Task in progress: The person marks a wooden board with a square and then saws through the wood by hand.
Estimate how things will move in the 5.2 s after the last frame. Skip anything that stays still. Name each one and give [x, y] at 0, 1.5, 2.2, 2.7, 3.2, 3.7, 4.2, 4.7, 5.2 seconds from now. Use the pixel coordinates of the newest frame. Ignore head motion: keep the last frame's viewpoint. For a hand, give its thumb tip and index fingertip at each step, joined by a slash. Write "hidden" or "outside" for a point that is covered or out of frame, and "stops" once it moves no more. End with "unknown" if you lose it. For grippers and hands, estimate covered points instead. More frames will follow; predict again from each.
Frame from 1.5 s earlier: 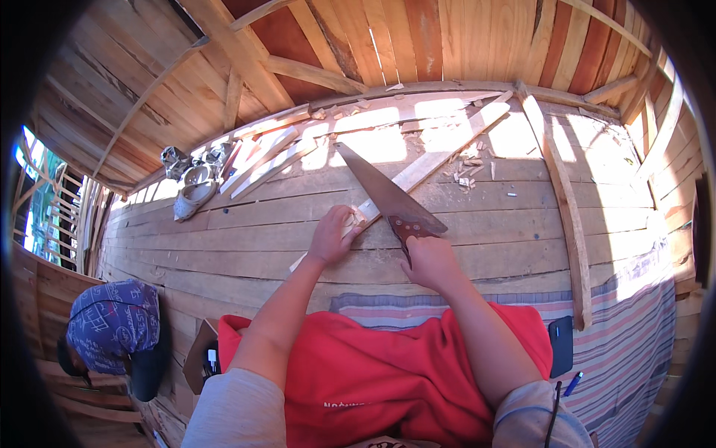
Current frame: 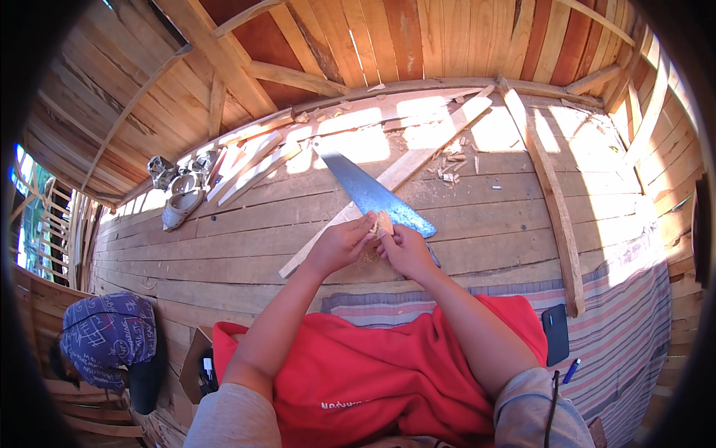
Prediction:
hand saw: [375, 196] [375, 196] [383, 206] [373, 204] [369, 211] [365, 208] [470, 167] [484, 214] [372, 255]
short wooden block: [379, 226] [389, 214] [332, 222] [332, 228] [272, 235] [264, 251] stops
long notched wooden plank: [395, 176] [395, 176] [395, 176] [395, 176] [395, 176] [393, 176] [380, 181] [352, 179] [351, 176]
left hand: [370, 240]/[376, 215] [379, 226]/[382, 183] [334, 234]/[321, 211] [334, 248]/[322, 224] [285, 247]/[265, 235] [328, 259]/[316, 234] [307, 244]/[301, 224] [285, 231]/[279, 207] [286, 230]/[276, 201]
right hand: [380, 233]/[378, 237] [400, 210]/[390, 226] [407, 256]/[412, 247] [413, 275]/[412, 259] [403, 279]/[410, 258] [407, 242]/[416, 241] [509, 192]/[520, 214] [570, 243]/[587, 254] [448, 236]/[468, 240]

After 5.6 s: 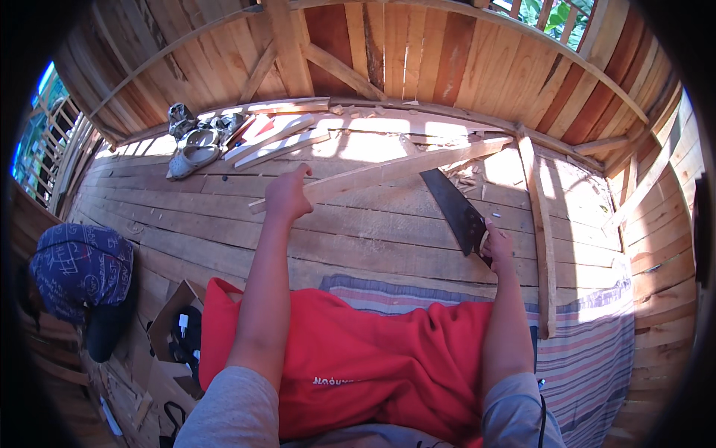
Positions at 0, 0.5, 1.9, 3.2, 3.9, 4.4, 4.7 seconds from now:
hand saw: [456, 211] [419, 226] [499, 245] [427, 190] [370, 200] [353, 199] [353, 199]
short wooden block: [280, 219] [280, 219] [280, 219] [348, 217] stops
long notched wooden plank: [383, 171] [391, 175] [408, 178] [410, 186] stops
left hand: [306, 206]/[307, 177] [310, 212]/[311, 178] [332, 230]/[327, 207] [348, 231]/[336, 210] [353, 232]/[338, 214] [358, 233]/[337, 213] [363, 231]/[340, 216]
right hand: [485, 221]/[493, 238] [470, 228]/[478, 241] [546, 256]/[559, 261] [454, 208]/[452, 231] [400, 221]/[406, 245] [390, 226]/[399, 245] [393, 224]/[404, 244]

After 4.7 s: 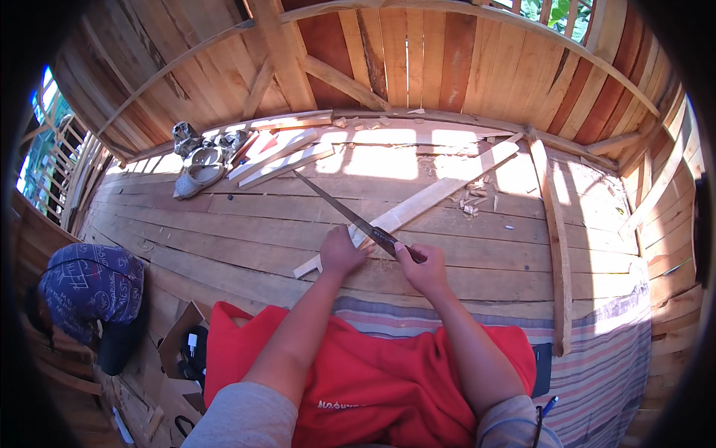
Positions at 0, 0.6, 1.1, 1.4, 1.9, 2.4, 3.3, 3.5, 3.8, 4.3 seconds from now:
hand saw: [356, 220] [357, 220] [361, 219] [365, 223] [377, 239] [386, 230] [372, 228] [388, 235] [392, 237] [382, 234]
right hand: [399, 245]/[411, 265] [397, 244]/[408, 261] [401, 238]/[411, 256] [411, 254]/[422, 274] [401, 276]/[412, 292] [433, 256]/[447, 276] [409, 266]/[424, 282] [423, 268]/[435, 287] [427, 269]/[441, 288] [419, 265]/[433, 285]

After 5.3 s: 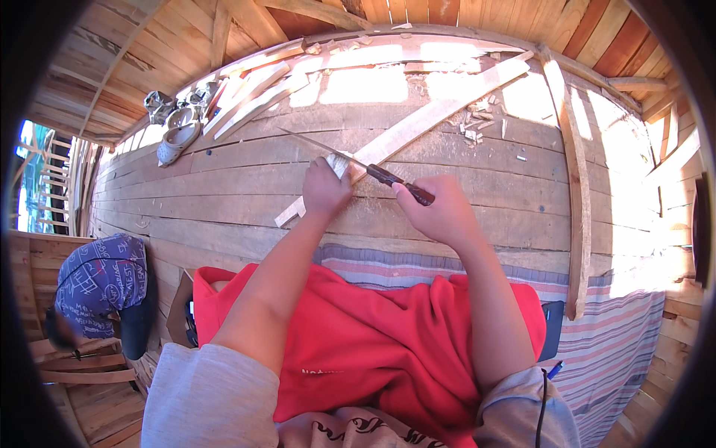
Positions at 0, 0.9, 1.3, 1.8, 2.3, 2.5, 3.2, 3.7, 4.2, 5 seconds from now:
hand saw: [350, 160] [375, 162] [386, 164] [381, 156] [377, 156] [376, 154] [366, 162] [363, 158] [363, 162] [390, 139]
left hand: [349, 171]/[327, 169] [351, 173]/[331, 167] [352, 174]/[332, 167] [351, 174]/[332, 159] [351, 174]/[335, 152] [353, 175]/[330, 155] [362, 180]/[336, 169] [361, 178]/[336, 167] [338, 165]/[336, 155] [344, 162]/[333, 163]
right hand: [404, 191]/[426, 209] [425, 168]/[433, 193] [442, 163]/[454, 185] [425, 160]/[435, 184] [425, 158]/[437, 183] [422, 159]/[435, 185] [424, 182]/[435, 214] [435, 166]/[451, 199] [432, 169]/[448, 203] [406, 213]/[416, 202]

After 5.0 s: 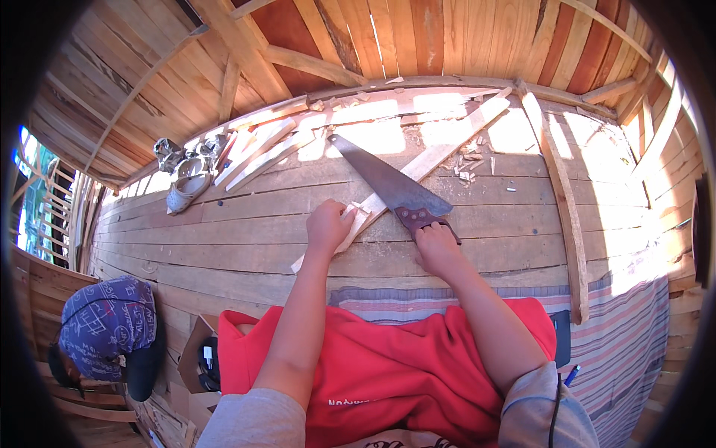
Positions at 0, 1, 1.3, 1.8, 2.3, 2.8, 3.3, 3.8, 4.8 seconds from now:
short wooden block: [354, 218] [388, 223] [393, 223] [396, 221] [390, 223] [384, 217] [349, 210] [303, 204] [346, 220]
left hand: [353, 211]/[343, 213] [384, 224]/[382, 212] [388, 225]/[387, 211] [389, 223]/[388, 211] [371, 213]/[366, 218] [383, 236]/[369, 207] [339, 206]/[339, 214] [299, 204]/[294, 212] [346, 221]/[332, 212]
right hand: [413, 253]/[421, 242] [394, 230]/[404, 218] [395, 229]/[404, 228] [395, 228]/[407, 231] [401, 223]/[407, 225] [410, 209]/[407, 226] [421, 262]/[429, 244] [421, 264]/[425, 246] [421, 218]/[432, 221]

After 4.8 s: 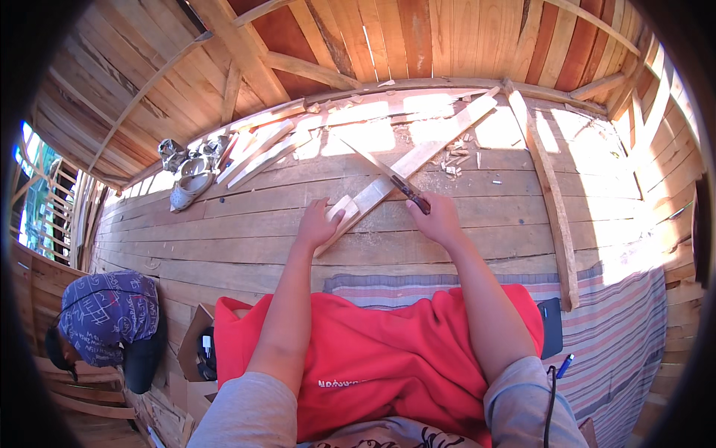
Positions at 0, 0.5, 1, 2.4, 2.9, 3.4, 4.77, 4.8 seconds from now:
hand saw: [389, 172] [365, 191] [408, 153] [354, 188] [353, 198] [347, 193] stops
long notched wooden plank: [403, 169] [403, 169] [391, 173] [383, 171] stops
left hand: [341, 214]/[328, 206] [361, 224]/[337, 216] [356, 219]/[333, 212] [355, 223]/[333, 211] [355, 222]/[333, 213] [354, 222]/[332, 211] [328, 202]/[331, 215] [328, 201]/[331, 214]
right hand: [410, 208]/[420, 212] [403, 202]/[410, 218] [435, 183]/[433, 199] [389, 212]/[396, 230] [397, 233]/[411, 250] [394, 236]/[410, 254] [393, 233]/[409, 250] [390, 231]/[406, 248]

